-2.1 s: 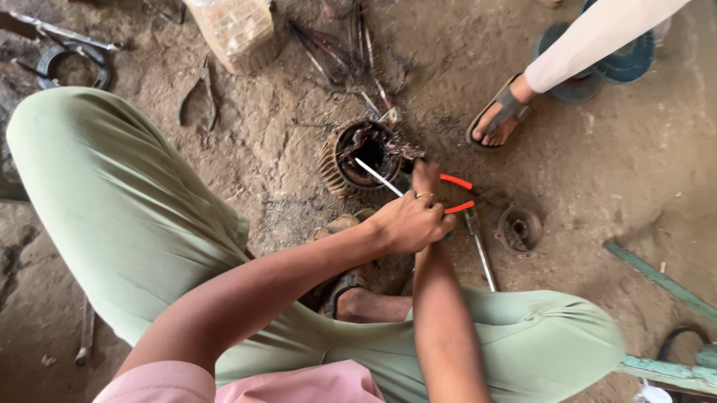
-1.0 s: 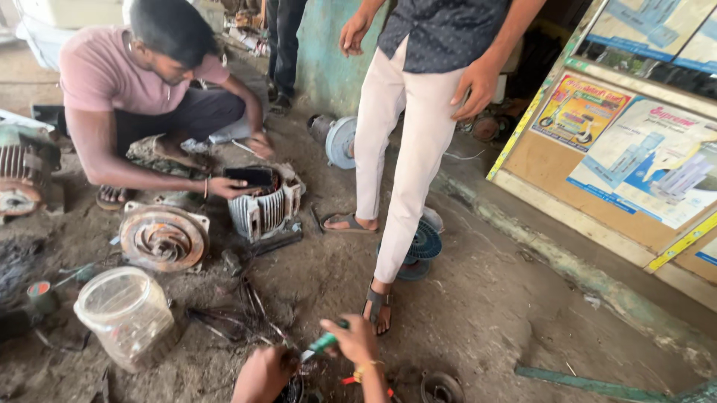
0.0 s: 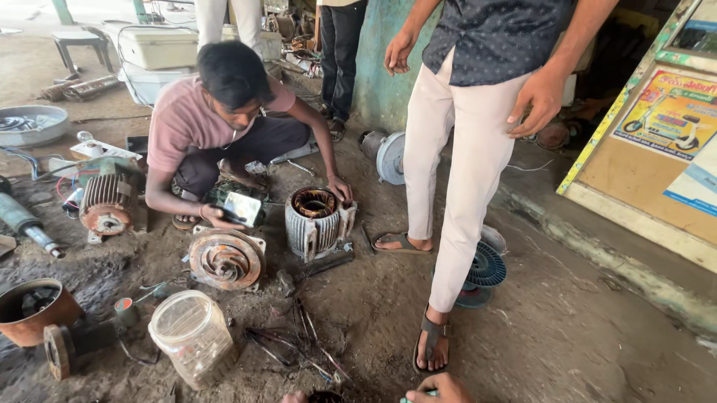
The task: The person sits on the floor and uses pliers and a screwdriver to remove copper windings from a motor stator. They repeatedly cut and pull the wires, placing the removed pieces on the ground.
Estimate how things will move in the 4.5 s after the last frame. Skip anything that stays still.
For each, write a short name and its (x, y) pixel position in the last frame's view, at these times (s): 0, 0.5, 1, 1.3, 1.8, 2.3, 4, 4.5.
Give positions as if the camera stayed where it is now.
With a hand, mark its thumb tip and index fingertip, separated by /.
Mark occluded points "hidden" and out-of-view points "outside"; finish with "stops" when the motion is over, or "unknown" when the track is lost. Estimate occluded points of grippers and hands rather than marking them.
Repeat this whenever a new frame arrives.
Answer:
green-handled screwdriver: (414, 397) (428, 397) outside outside outside outside outside outside
small finned motor stator with burnt copper windings: (325, 399) outside outside outside outside outside outside outside
left hand: (319, 390)/(305, 379) (321, 387)/(307, 383) outside outside outside outside outside outside
right hand: (410, 388)/(420, 397) (410, 391)/(419, 398) outside outside outside outside unknown

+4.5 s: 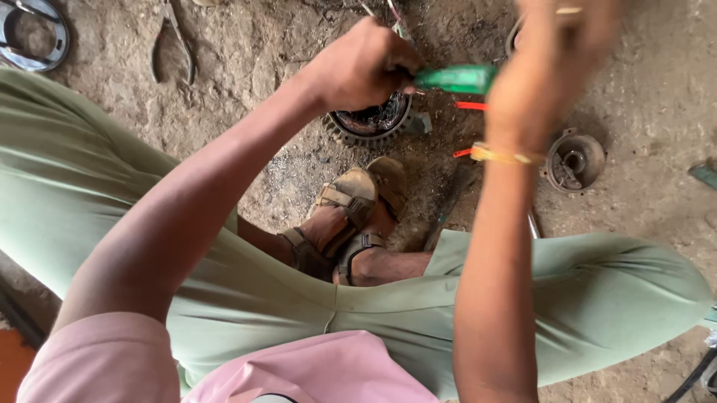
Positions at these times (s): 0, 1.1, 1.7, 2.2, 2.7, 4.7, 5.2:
green-handled screwdriver: (423, 78) (283, 30) outside (269, 21) (277, 29) (207, 62) (207, 62)
red-handled cutting pliers: (476, 123) (476, 123) (476, 123) (476, 123) (476, 123) (527, 144) (543, 150)
small finned motor stator with burnt copper windings: (369, 110) (369, 110) (369, 110) (369, 110) (369, 110) (364, 91) (364, 96)
left hand: (413, 83)/(421, 77) outside/(266, 6) outside outside outside (367, 35)/(370, 22) (408, 27)/(422, 19)
right hand: outside (572, 18)/(550, 31) outside (499, 14)/(495, 14) (513, 16)/(506, 17) (529, 78)/(521, 64) (537, 137)/(535, 127)

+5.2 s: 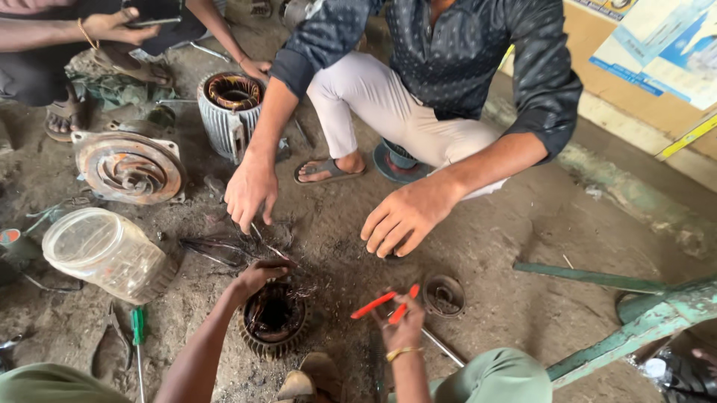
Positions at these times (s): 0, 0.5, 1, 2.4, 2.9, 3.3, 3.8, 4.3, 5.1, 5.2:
red-handled cutting pliers: (398, 300) (344, 302) (299, 365) (263, 386) (302, 346) (285, 351) (281, 340) (287, 333) (277, 365) (275, 372)
small finned motor stator with burnt copper windings: (274, 319) (239, 335) (243, 339) (250, 327) (270, 308) (264, 303) stops
left hand: (291, 268)/(299, 260) (193, 299)/(200, 290) (200, 335)/(194, 331) (192, 316)/(207, 311) (211, 332)/(222, 331) (208, 313)/(226, 315) (206, 312)/(224, 326) (210, 312)/(229, 323) (205, 303)/(225, 310) (206, 301)/(226, 310)
right hand: (401, 294)/(398, 289) (340, 296)/(336, 293) (322, 396)/(312, 401) outside (315, 343)/(310, 362) (308, 361)/(295, 360) (303, 351)/(290, 355) (298, 336)/(291, 349) (278, 382)/(288, 380) (272, 383)/(285, 382)

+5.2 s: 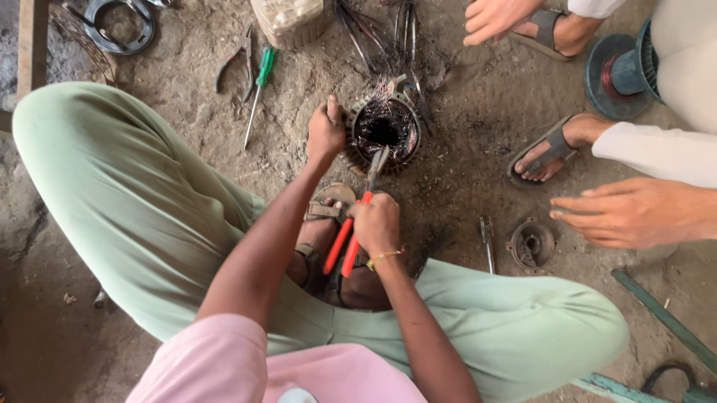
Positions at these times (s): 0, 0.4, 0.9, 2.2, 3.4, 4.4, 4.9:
red-handled cutting pliers: (363, 204) (384, 197) (397, 202) (380, 199) (464, 185) (451, 179) (458, 154)
left hand: (335, 90)/(342, 111) (360, 121)/(334, 143) (379, 223)/(379, 234) (364, 208)/(357, 230) (377, 163)/(375, 157) (409, 202)/(384, 158) (406, 181)/(396, 135)
right hand: (351, 207)/(360, 213) (383, 204)/(376, 205) (404, 218)/(398, 217) (373, 190)/(361, 200) (459, 176)/(450, 176) (442, 174)/(430, 173) (457, 106)/(448, 109)

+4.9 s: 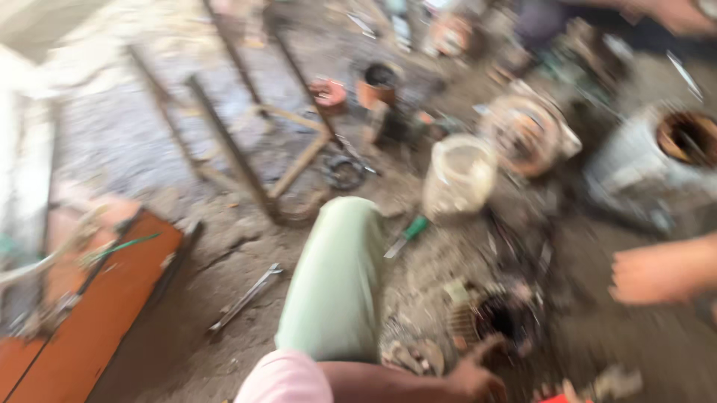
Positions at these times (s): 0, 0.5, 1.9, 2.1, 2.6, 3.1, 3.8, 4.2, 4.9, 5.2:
red-handled cutting pliers: (571, 394) hidden (508, 389) (517, 397) outside (501, 398) (491, 396) (474, 400) (475, 392) (490, 389)
left hand: (503, 389)/(506, 337) outside/(523, 387) (476, 337)/(470, 340) (481, 349)/(477, 349) (478, 335)/(492, 338) (483, 340)/(491, 342) (471, 402)/outside outside (449, 388)/outside (476, 398)/outside
right hand: (581, 341)/(569, 339) (589, 351)/(577, 346) (497, 383)/(497, 395) (504, 394)/(502, 399) outside (522, 402)/(493, 385) (503, 402)/(494, 398) (478, 395)/outside (480, 399)/outside (480, 387)/(476, 396)

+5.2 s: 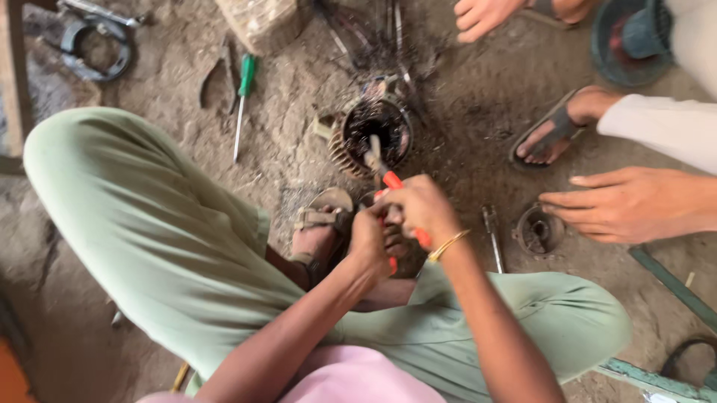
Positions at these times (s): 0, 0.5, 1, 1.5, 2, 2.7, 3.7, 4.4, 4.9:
red-handled cutting pliers: (388, 193) (377, 199) (346, 190) (345, 189) (344, 190) (349, 190) (384, 205) (379, 220) (376, 219)
left hand: (382, 204)/(382, 221) (362, 200)/(377, 220) (341, 252)/(352, 243) (340, 251)/(332, 226) (337, 206)/(337, 212) (335, 205)/(343, 208) (359, 217)/(429, 242) (371, 237)/(402, 262) (398, 241)/(403, 263)
right hand: (376, 201)/(377, 208) (375, 196)/(371, 211) (329, 180)/(330, 198) (328, 195)/(328, 198) (328, 191)/(338, 207) (336, 201)/(331, 203) (368, 197)/(378, 226) (362, 228)/(364, 234) (370, 219)/(366, 229)

